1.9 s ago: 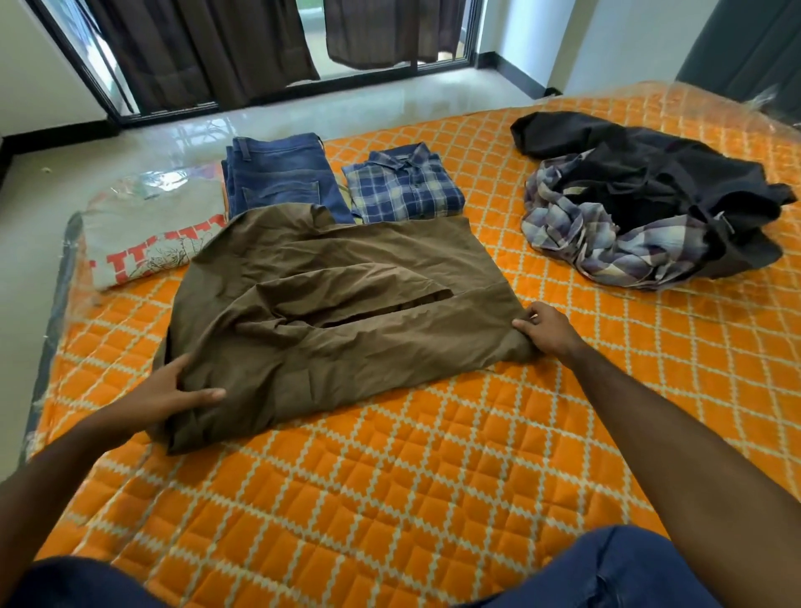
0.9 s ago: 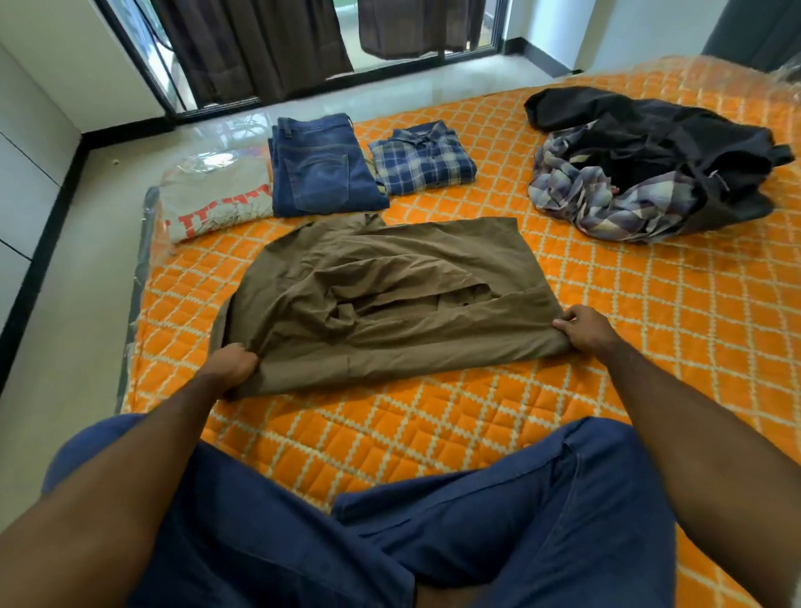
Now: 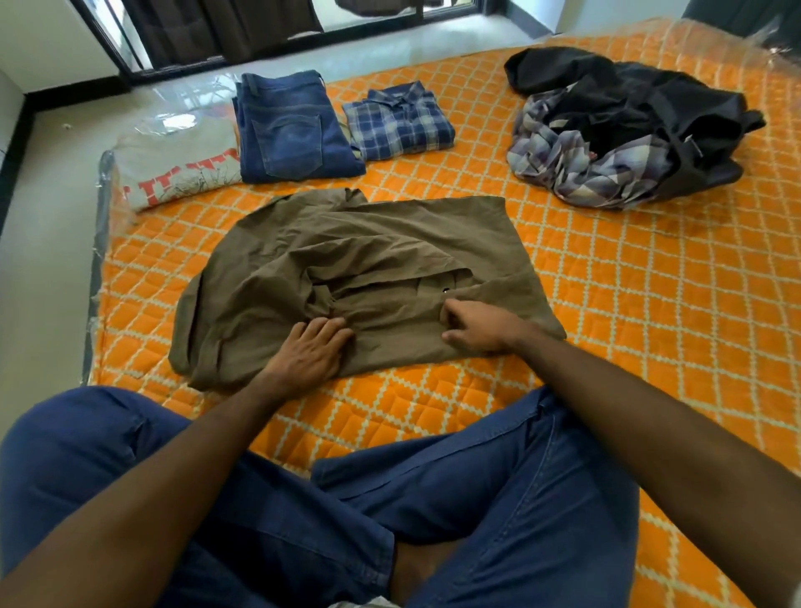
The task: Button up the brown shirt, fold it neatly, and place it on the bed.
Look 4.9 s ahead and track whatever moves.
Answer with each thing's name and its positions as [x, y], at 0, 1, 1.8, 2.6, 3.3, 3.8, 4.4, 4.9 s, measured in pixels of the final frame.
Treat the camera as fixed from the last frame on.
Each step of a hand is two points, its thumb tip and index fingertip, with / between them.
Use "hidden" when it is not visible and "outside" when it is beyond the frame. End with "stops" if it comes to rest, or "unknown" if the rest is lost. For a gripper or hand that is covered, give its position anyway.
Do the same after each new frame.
brown button-up shirt: [365, 291] [352, 289] [345, 286] [349, 287] [354, 289] [359, 289] [355, 283] [368, 291]
left hand: [339, 359]/[346, 337] [338, 352]/[354, 315] [329, 325]/[338, 275] [247, 285]/[255, 284] [315, 327]/[311, 317] [348, 342]/[359, 335] [373, 314]/[360, 314] [360, 274]/[360, 274]
right hand: [444, 336]/[448, 326] [425, 238]/[406, 213] [360, 221]/[361, 222] [397, 307]/[379, 300] [424, 295]/[425, 282] [495, 277]/[505, 265] [518, 294]/[523, 300] [531, 316]/[530, 312]

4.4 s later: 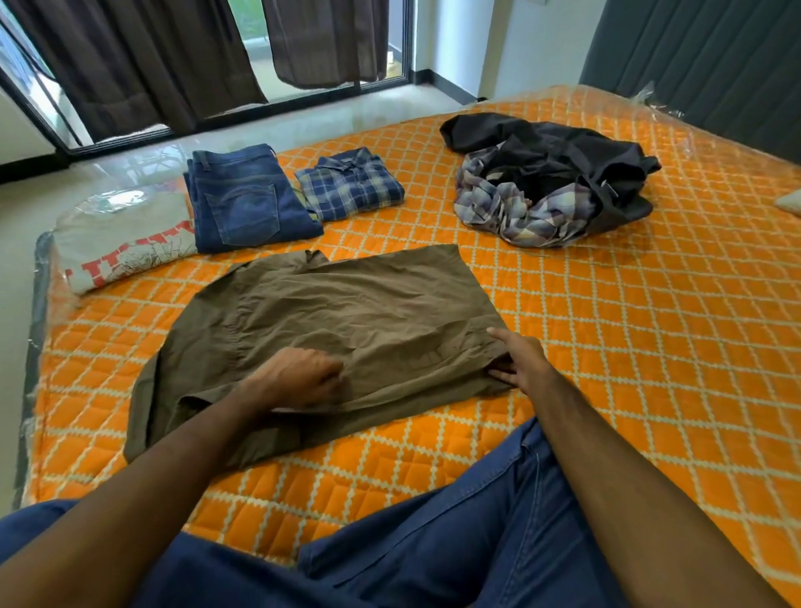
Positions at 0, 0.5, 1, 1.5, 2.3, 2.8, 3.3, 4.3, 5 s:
brown button-up shirt: [325, 345] [339, 350] [330, 344] [326, 351] [336, 348] [336, 348] [336, 350] [344, 347] [336, 348]
left hand: [347, 374]/[333, 375] [329, 334]/[329, 334] [350, 413]/[345, 386] [341, 403]/[329, 400] [325, 388]/[316, 347] [220, 396]/[221, 353] [226, 416]/[231, 381] [198, 411]/[210, 402] [236, 386]/[244, 368]
right hand: [485, 336]/[490, 341] [500, 355]/[498, 351] [500, 349]/[506, 330] [497, 350]/[501, 321] [396, 377]/[402, 334] [302, 416]/[299, 369] [268, 387]/[259, 362] [279, 360]/[284, 323] [269, 401]/[271, 356]

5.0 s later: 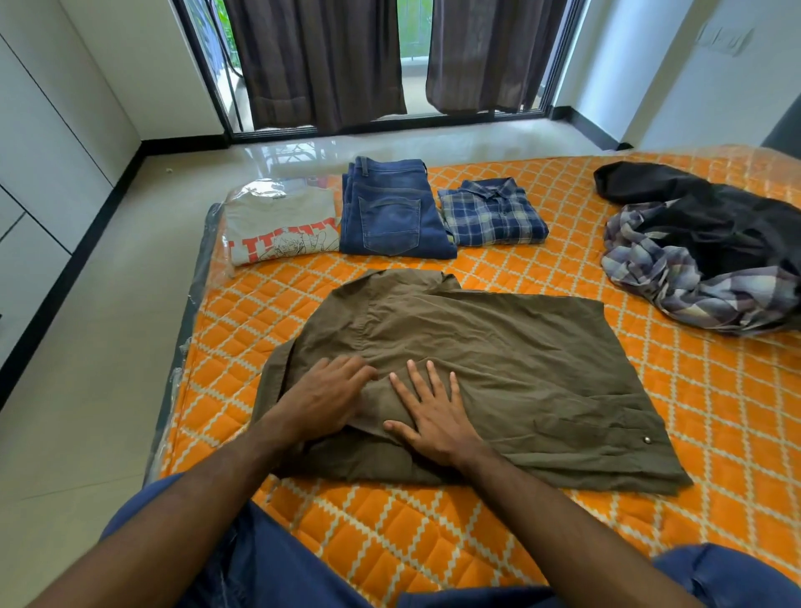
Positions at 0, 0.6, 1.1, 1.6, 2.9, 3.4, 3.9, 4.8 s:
brown button-up shirt: [466, 386] [456, 393] [446, 381] [444, 405] [428, 405] [440, 403] [419, 368] [460, 386]
left hand: [364, 397]/[371, 380] [426, 331]/[432, 315] [410, 292]/[411, 282] [420, 380]/[422, 376] [401, 393]/[393, 340] [398, 376]/[391, 349] [364, 270]/[360, 272] [442, 320]/[451, 285]
right hand: [387, 420]/[395, 373] [489, 343]/[496, 318] [478, 275]/[468, 272] [430, 319]/[452, 326] [488, 306]/[483, 307] [492, 305]/[532, 257] [420, 179]/[432, 131] [558, 300]/[550, 293]

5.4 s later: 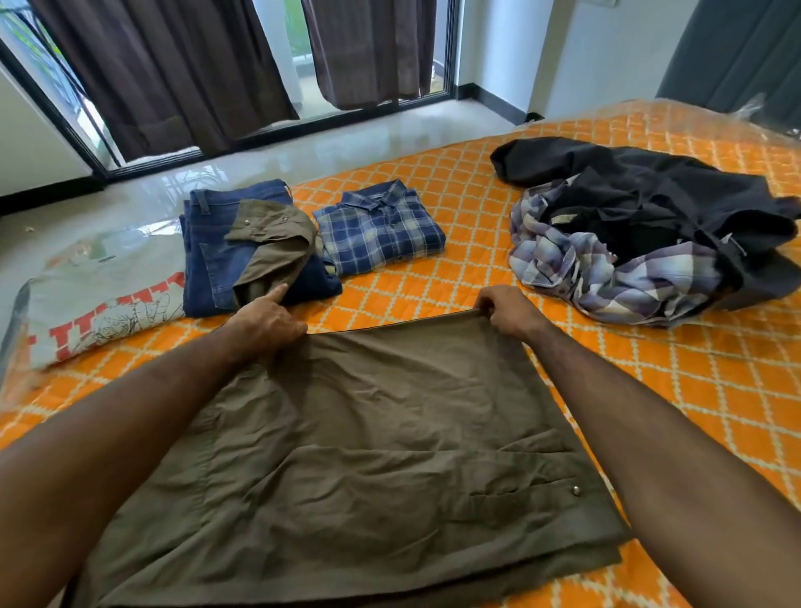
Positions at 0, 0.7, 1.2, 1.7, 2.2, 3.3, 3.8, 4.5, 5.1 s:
brown button-up shirt: [350, 461] [337, 500] [333, 509] [323, 511] [322, 512] [337, 521] [316, 523] [311, 543] [331, 527]
left hand: [280, 339]/[294, 332] [258, 390]/[277, 379] [273, 464]/[282, 456] [380, 442]/[384, 393] [402, 433]/[408, 395] [126, 478]/[141, 429] [207, 428]/[196, 376] [191, 452]/[191, 433] [151, 411]/[136, 413]
right hand: [503, 317]/[482, 312] [556, 369]/[534, 362] [553, 431]/[535, 416] [456, 414]/[464, 382] [508, 361]/[515, 354] [271, 395]/[258, 381] [254, 390]/[223, 374] [358, 473]/[372, 448] [314, 471]/[296, 431]

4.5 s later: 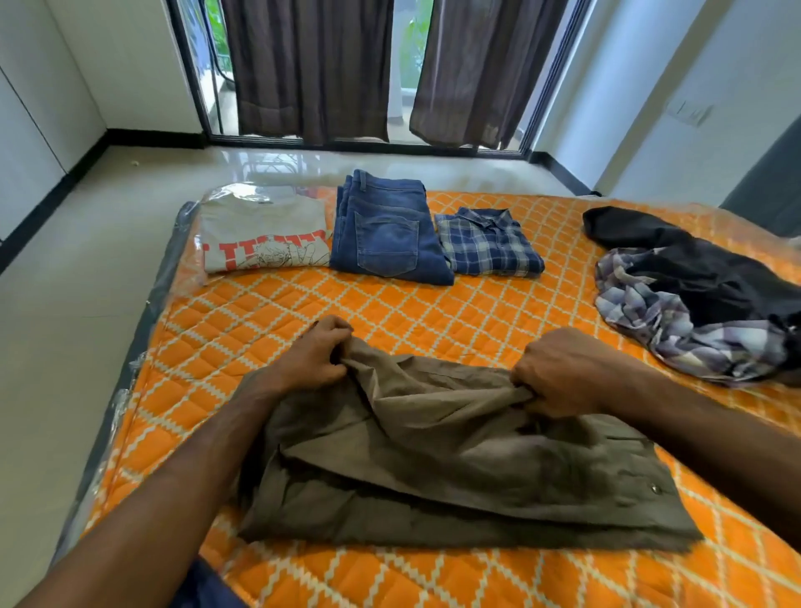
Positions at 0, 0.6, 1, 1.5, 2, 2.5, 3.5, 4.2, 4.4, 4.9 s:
left hand: [347, 365]/[353, 350] [329, 323]/[311, 322] [327, 347]/[341, 349] [321, 353]/[322, 338] [316, 343]/[305, 339] [326, 355]/[341, 346] [346, 375]/[338, 385] [351, 362]/[335, 373] [354, 363]/[339, 374] [358, 362]/[340, 374]
right hand: [525, 402]/[531, 389] [445, 408]/[431, 375] [448, 403]/[417, 381] [393, 360]/[394, 350] [381, 351]/[394, 355] [380, 366]/[389, 365] [436, 376]/[434, 389] [533, 383]/[526, 383] [543, 408]/[559, 416] [572, 386]/[598, 396]

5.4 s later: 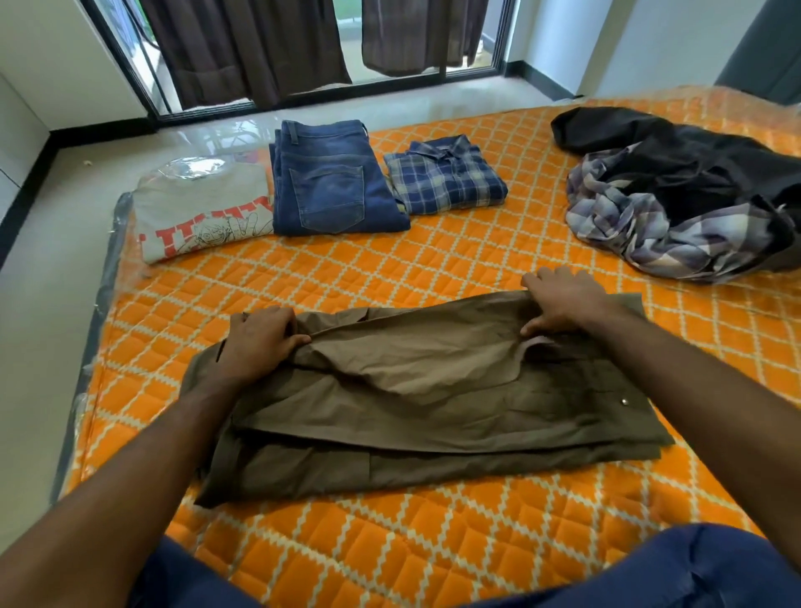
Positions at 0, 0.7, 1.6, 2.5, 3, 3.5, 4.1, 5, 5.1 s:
brown button-up shirt: [419, 395] [423, 389] [380, 392] [431, 384] [436, 385] [438, 386] [431, 388] [413, 390] [416, 391]
left hand: [306, 336]/[288, 332] [308, 371]/[332, 330] [484, 354]/[472, 337] [581, 358]/[571, 353] [582, 358]/[574, 317] [569, 350]/[539, 315] [573, 357]/[557, 316] [571, 352]/[540, 313] [559, 344]/[530, 307]
right hand: [520, 334]/[528, 286] [383, 421]/[345, 376] [576, 324]/[595, 303] [597, 323]/[610, 326] [613, 314]/[619, 327] [600, 338]/[599, 359] [614, 331]/[591, 351] [595, 331]/[604, 358] [600, 328]/[602, 350]

